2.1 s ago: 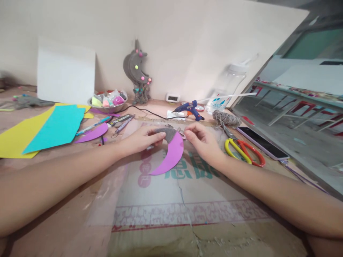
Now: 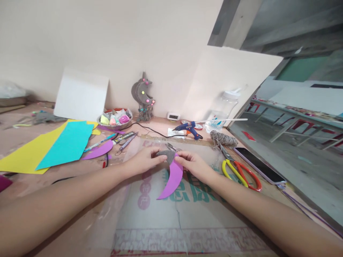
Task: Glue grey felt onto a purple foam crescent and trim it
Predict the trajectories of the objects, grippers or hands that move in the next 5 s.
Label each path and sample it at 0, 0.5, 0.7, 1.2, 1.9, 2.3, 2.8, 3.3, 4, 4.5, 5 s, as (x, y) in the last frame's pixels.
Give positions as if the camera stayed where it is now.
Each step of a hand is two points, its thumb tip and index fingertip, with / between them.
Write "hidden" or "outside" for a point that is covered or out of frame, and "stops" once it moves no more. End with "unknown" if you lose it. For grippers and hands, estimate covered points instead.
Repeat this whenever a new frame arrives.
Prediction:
purple foam crescent with grey tip: (176, 173) (175, 173) (176, 172) (172, 173) (168, 171) (168, 172) (167, 173) (166, 177) (168, 171) (168, 173) (169, 171)
left hand: (168, 157)/(163, 161) (168, 157)/(162, 162) (168, 158)/(163, 162) (168, 156)/(163, 162) (167, 154)/(161, 163) (169, 156)/(161, 165) (167, 157)/(160, 164) (168, 159)/(161, 168) (166, 154)/(162, 160) (168, 162)/(163, 166) unknown
right hand: (174, 158)/(173, 162) (173, 157)/(174, 161) (174, 156)/(174, 159) (173, 156)/(178, 163) (177, 156)/(174, 149) (175, 157)/(174, 156) (176, 155)/(171, 155) (173, 159)/(175, 164) (175, 155)/(178, 160) (175, 155)/(177, 160) (176, 153)/(179, 158)

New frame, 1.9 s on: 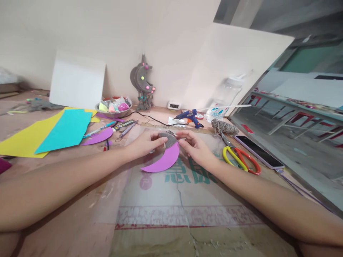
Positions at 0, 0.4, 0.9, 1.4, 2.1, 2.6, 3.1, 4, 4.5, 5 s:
left hand: (169, 139)/(163, 147) (170, 141)/(163, 149) (169, 141)/(161, 149) (170, 144)/(163, 153) (167, 139)/(163, 145) (170, 147)/(164, 151) unknown
right hand: (179, 141)/(176, 135) (176, 142)/(176, 142) (177, 140)/(173, 141) (175, 144)/(177, 149) (177, 139)/(179, 145) (177, 140)/(179, 145) (178, 138)/(181, 144) (176, 141)/(174, 138) (175, 144)/(174, 146) (175, 143)/(175, 144)

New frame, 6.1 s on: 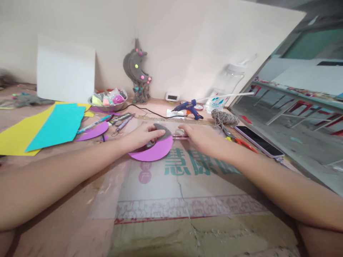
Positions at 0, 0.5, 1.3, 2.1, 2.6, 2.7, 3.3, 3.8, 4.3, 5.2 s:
small pink thread snips: (181, 136) (189, 134) (186, 129) (185, 133) (184, 134) (185, 134) (185, 132) (191, 124) (186, 132) (183, 136)
grey twine strand: (184, 136) (178, 132) stops
right hand: (189, 137)/(179, 129) (199, 134)/(191, 137) (187, 129)/(180, 126) (181, 134)/(177, 131) (180, 136)/(176, 133) (180, 136)/(176, 134) (181, 133)/(177, 128) (189, 124)/(181, 122) (182, 133)/(177, 129) (178, 138)/(172, 136)

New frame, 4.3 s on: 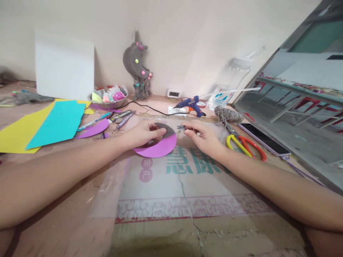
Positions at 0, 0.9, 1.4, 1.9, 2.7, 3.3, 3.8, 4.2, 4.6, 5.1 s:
small pink thread snips: (189, 130) (185, 134) (185, 135) hidden hidden (193, 132) (193, 132) (193, 132) (192, 131) (198, 119)
grey twine strand: (180, 130) (180, 130) (180, 130) (180, 130) hidden hidden (210, 130) (184, 140) stops
right hand: (184, 130)/(179, 127) (180, 136)/(174, 133) (180, 137)/(174, 134) unknown

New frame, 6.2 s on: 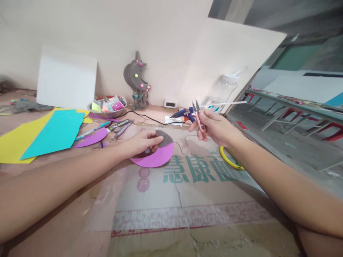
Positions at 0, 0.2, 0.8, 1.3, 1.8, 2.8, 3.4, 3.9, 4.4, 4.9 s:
purple foam crescent with grey tip: (163, 153) (164, 153) (164, 153) (163, 156) (165, 156) (165, 156) (175, 139) (174, 138) (172, 132) (170, 131)
small pink thread snips: (199, 119) (193, 123) (161, 128) (161, 128) (161, 128) (161, 128) (161, 128) (161, 128) hidden hidden
grey twine strand: (182, 150) (182, 150) (176, 143) (174, 145) (175, 143) (175, 143) hidden hidden (181, 139) (181, 139)
left hand: (166, 137)/(158, 145) (166, 138)/(157, 145) (166, 137)/(159, 144) (166, 140)/(159, 147) (167, 141)/(159, 148) (167, 140)/(161, 147) (159, 123)/(156, 129) (166, 137)/(159, 147) (161, 132)/(154, 141) (161, 132)/(155, 142)
right hand: (196, 113)/(197, 120) (192, 124)/(190, 127) (176, 145)/(172, 139) (172, 145)/(173, 149) (174, 142)/(174, 148) (173, 143)/(171, 143) (180, 136)/(184, 139) (178, 149)/(177, 150) (196, 133)/(191, 130) (208, 126)/(208, 127)

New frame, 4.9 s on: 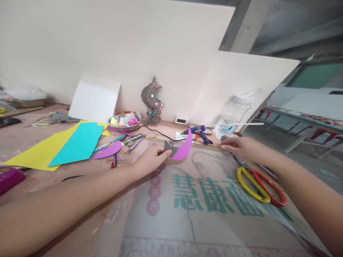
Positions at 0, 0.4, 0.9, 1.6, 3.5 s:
blue hot glue gun: (198, 131) (199, 132) (202, 138) (209, 152) hidden
right hand: (222, 147)/(221, 148) (201, 139)/(202, 134) unknown

